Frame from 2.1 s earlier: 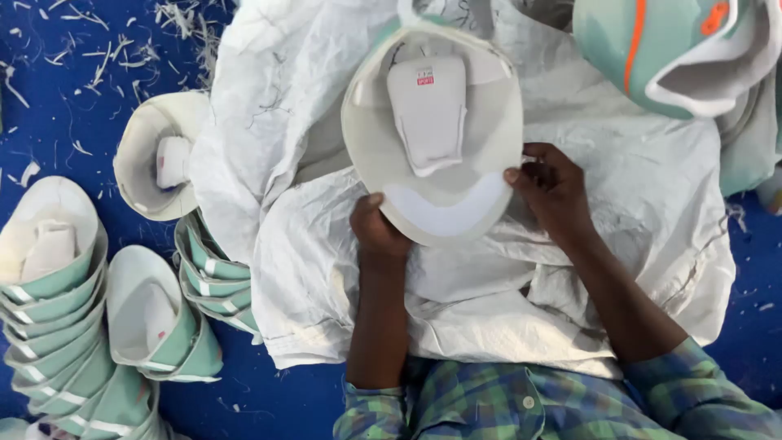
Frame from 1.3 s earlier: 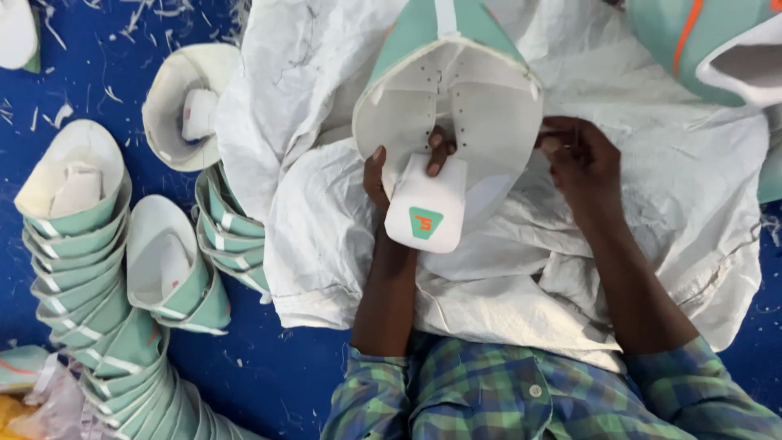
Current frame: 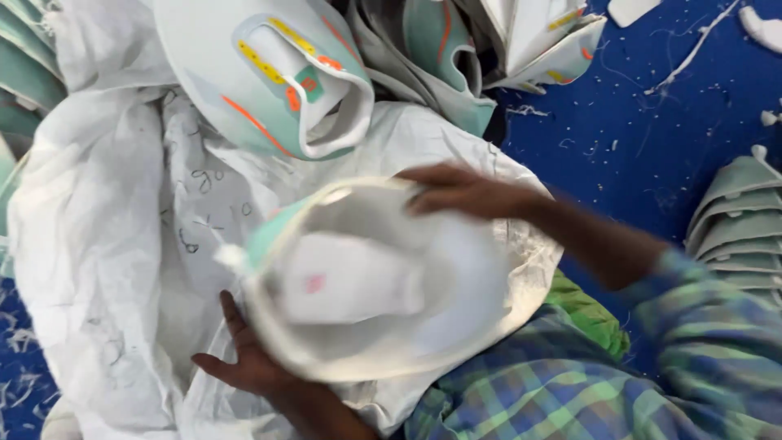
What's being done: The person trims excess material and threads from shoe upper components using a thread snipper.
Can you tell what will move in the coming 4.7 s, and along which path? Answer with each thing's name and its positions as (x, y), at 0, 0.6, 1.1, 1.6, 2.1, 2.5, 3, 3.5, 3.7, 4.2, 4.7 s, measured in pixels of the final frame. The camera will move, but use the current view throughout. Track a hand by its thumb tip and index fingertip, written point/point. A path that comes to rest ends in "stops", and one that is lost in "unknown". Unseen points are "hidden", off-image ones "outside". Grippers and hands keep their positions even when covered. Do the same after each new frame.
mint and white shoe upper: (269, 67) (269, 67) (281, 162) (329, 306) (349, 341) (341, 365) (374, 332) (372, 322) (363, 329) (365, 324) (373, 322)
dark thread snipper: hidden (439, 84) (346, 215) (366, 223) (382, 230) (357, 263) (348, 259) (337, 256) (333, 254) (373, 291) (366, 301)
left hand: (200, 355)/(232, 291) (232, 380)/(245, 330) (261, 354)/(264, 307) (330, 360)/(298, 348) (358, 395)/(328, 377) outside/(311, 411) (346, 397)/(334, 372) (358, 331)/(346, 322) (336, 331)/(330, 334) (344, 323)/(317, 300) (352, 315)/(350, 312)
right hand: (417, 210)/(395, 184) (429, 100)/(426, 92) (348, 229)/(337, 209) (425, 287)/(414, 279) (344, 208)/(344, 217) (327, 247)/(317, 259) (323, 281)/(312, 255) (328, 291)/(308, 262) (335, 269)/(313, 235) (377, 304)/(361, 289) (372, 306)/(366, 298)

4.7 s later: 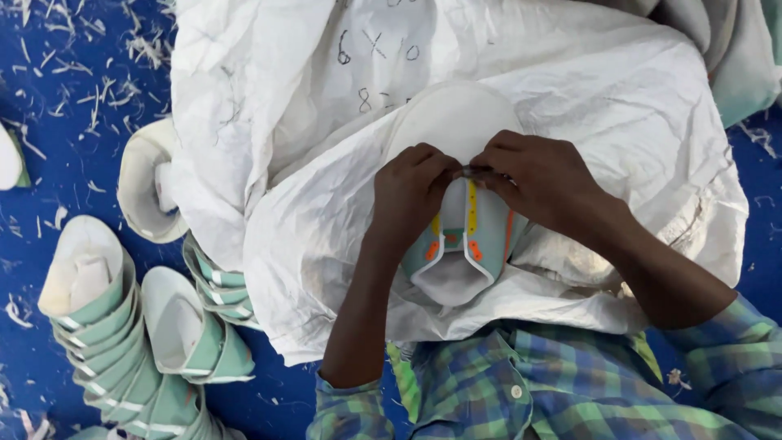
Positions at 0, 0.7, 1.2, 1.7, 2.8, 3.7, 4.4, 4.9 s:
mint and white shoe upper: (462, 196) (456, 196) (457, 193) (443, 191) (460, 181) (397, 94) (456, 38) (389, 97)
dark thread snipper: (479, 172) (487, 159) (480, 165) (456, 173) (554, 113) (521, 152) (571, 110) (496, 176)
left hand: (453, 174)/(453, 170) (445, 202)/(432, 155) (436, 174)/(436, 172) (430, 177)/(426, 172) (354, 161)/(353, 156) (319, 142)/(339, 110) (355, 149)/(267, 119) (332, 96)/(329, 87)
right hand: (482, 182)/(479, 169) (477, 174)/(473, 150) (469, 181)/(466, 158) (450, 181)/(447, 164) (510, 142)/(517, 116) (548, 93)/(505, 49) (570, 94)/(534, 57) (486, 160)/(470, 124)

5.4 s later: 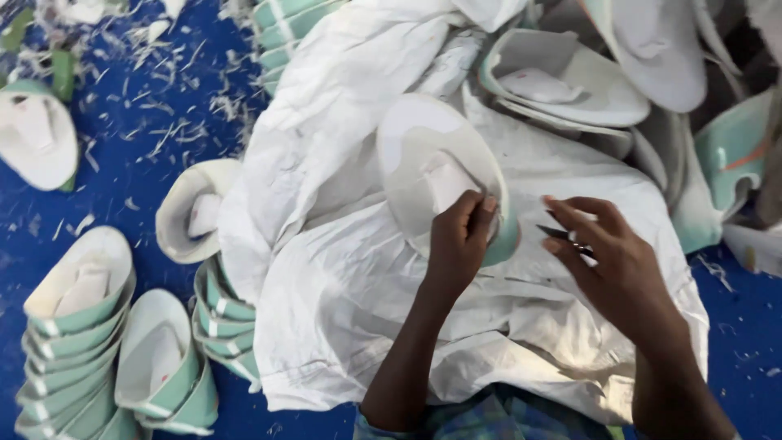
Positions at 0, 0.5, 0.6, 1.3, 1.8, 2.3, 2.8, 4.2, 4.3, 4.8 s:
mint and white shoe upper: (446, 177) (458, 180) (463, 179) (460, 201) (461, 192) (458, 192) (464, 199) (486, 213) stops
dark thread snipper: (567, 237) (510, 208) (524, 207) (525, 232) (504, 247) (479, 261) (532, 249) (573, 263) (571, 264) (542, 275)
left hand: (492, 201)/(485, 217) (503, 229)/(501, 227) (464, 220)/(455, 210) (467, 224)/(462, 228) (479, 241)/(470, 244) (467, 237)/(463, 240) (497, 258)/(482, 236) (397, 201)/(372, 164) (443, 221)/(422, 182) (437, 211)/(438, 208)
right hand: (547, 243)/(547, 203) (516, 223)/(505, 203) (522, 206)/(515, 191) (504, 239)/(506, 211) (498, 252)/(505, 245) (482, 268)/(491, 262) (522, 242)/(527, 234) (547, 248)/(559, 202) (542, 250)/(557, 203) (511, 273)/(536, 216)

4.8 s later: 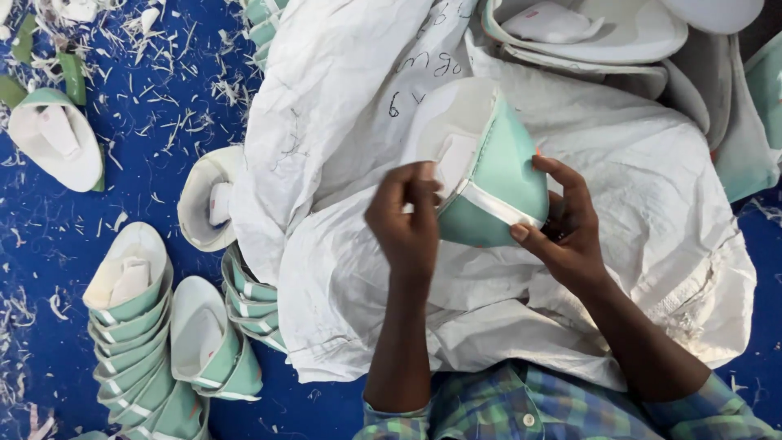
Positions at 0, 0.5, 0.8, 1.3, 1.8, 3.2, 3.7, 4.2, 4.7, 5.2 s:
mint and white shoe upper: (479, 165) (475, 164) (463, 164) (455, 160) (452, 165) (508, 162) (551, 146) (527, 183) (539, 171) (494, 238)
dark thread snipper: (550, 226) (538, 230) (543, 210) (503, 210) (560, 176) (588, 224) (531, 196) (550, 185) (558, 192) (567, 199)
left hand: (426, 170)/(428, 166) (451, 173)/(445, 183) (451, 179)/(445, 185) (475, 195)/(468, 195) (445, 218)/(410, 168) (439, 183)/(424, 198) (483, 198)/(474, 207) (414, 185)/(345, 161) (479, 206)/(478, 200) (450, 223)/(452, 215)
right hand: (516, 228)/(541, 161) (498, 235)/(523, 168) (507, 227)/(527, 164) (487, 211)/(494, 200) (532, 177)/(550, 159) (541, 205)/(559, 195) (507, 217)/(507, 177) (526, 184)/(534, 159) (626, 161)/(643, 129) (538, 209)/(540, 179)

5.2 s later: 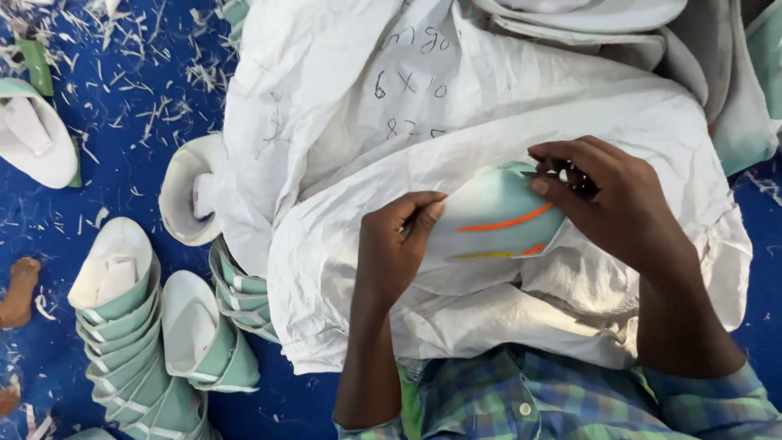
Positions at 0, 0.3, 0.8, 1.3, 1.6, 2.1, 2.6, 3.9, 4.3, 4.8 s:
mint and white shoe upper: (489, 220) (484, 223) (433, 161) (458, 171) (486, 171) (484, 167) (488, 170) (438, 196) (441, 195) (446, 196)
dark thread snipper: (565, 175) (566, 177) (581, 197) (572, 173) (586, 169) (573, 179) (580, 168) (502, 197) (468, 229) (456, 225)
left hand: (442, 206)/(444, 198) (409, 196)/(422, 176) (355, 194)/(363, 182) (377, 201)/(381, 194) (398, 215)/(390, 219) (493, 179)/(485, 173) (354, 234)/(283, 218) (455, 221)/(455, 217) (442, 212)/(437, 210) (437, 215)/(434, 211)
right hand: (534, 187)/(535, 155) (536, 184)/(538, 152) (566, 156)/(560, 133) (563, 174)/(544, 160) (556, 182)/(540, 146) (542, 187)/(536, 156) (553, 177)/(543, 145) (492, 209)/(489, 182) (465, 240)/(465, 220) (457, 237)/(460, 222)

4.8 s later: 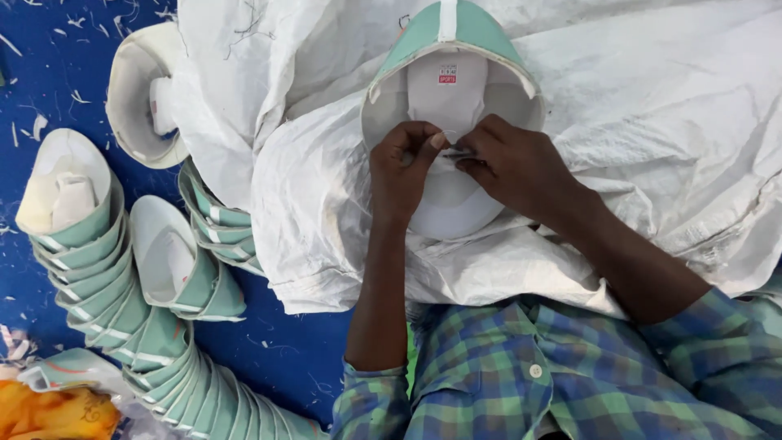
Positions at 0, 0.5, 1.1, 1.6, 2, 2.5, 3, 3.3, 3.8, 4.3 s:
mint and white shoe upper: (452, 116) (443, 118) (490, 79) (494, 73) (493, 75) (486, 75) (487, 68) (464, 101) (443, 98) (445, 104)
dark thread snipper: (462, 153) (518, 123) (627, 33) (602, 66) (601, 60) (597, 66) (591, 70) (592, 94) (566, 102) (605, 97)
left hand: (439, 139)/(435, 135) (293, 173)/(291, 164) (434, 186)/(420, 162) (436, 167)/(422, 168) (435, 181)/(427, 171) (483, 193)/(480, 189) (221, 134)/(142, 139) (400, 154)/(377, 121) (366, 167)/(388, 125) (376, 182)/(393, 150)
right hand: (462, 167)/(467, 149) (498, 138)/(514, 109) (587, 43)/(614, 43) (563, 71)/(592, 24) (564, 63)/(594, 21) (561, 69)/(588, 28) (561, 72)/(575, 36) (557, 94)/(561, 81) (529, 111)/(540, 81) (576, 90)/(588, 97)

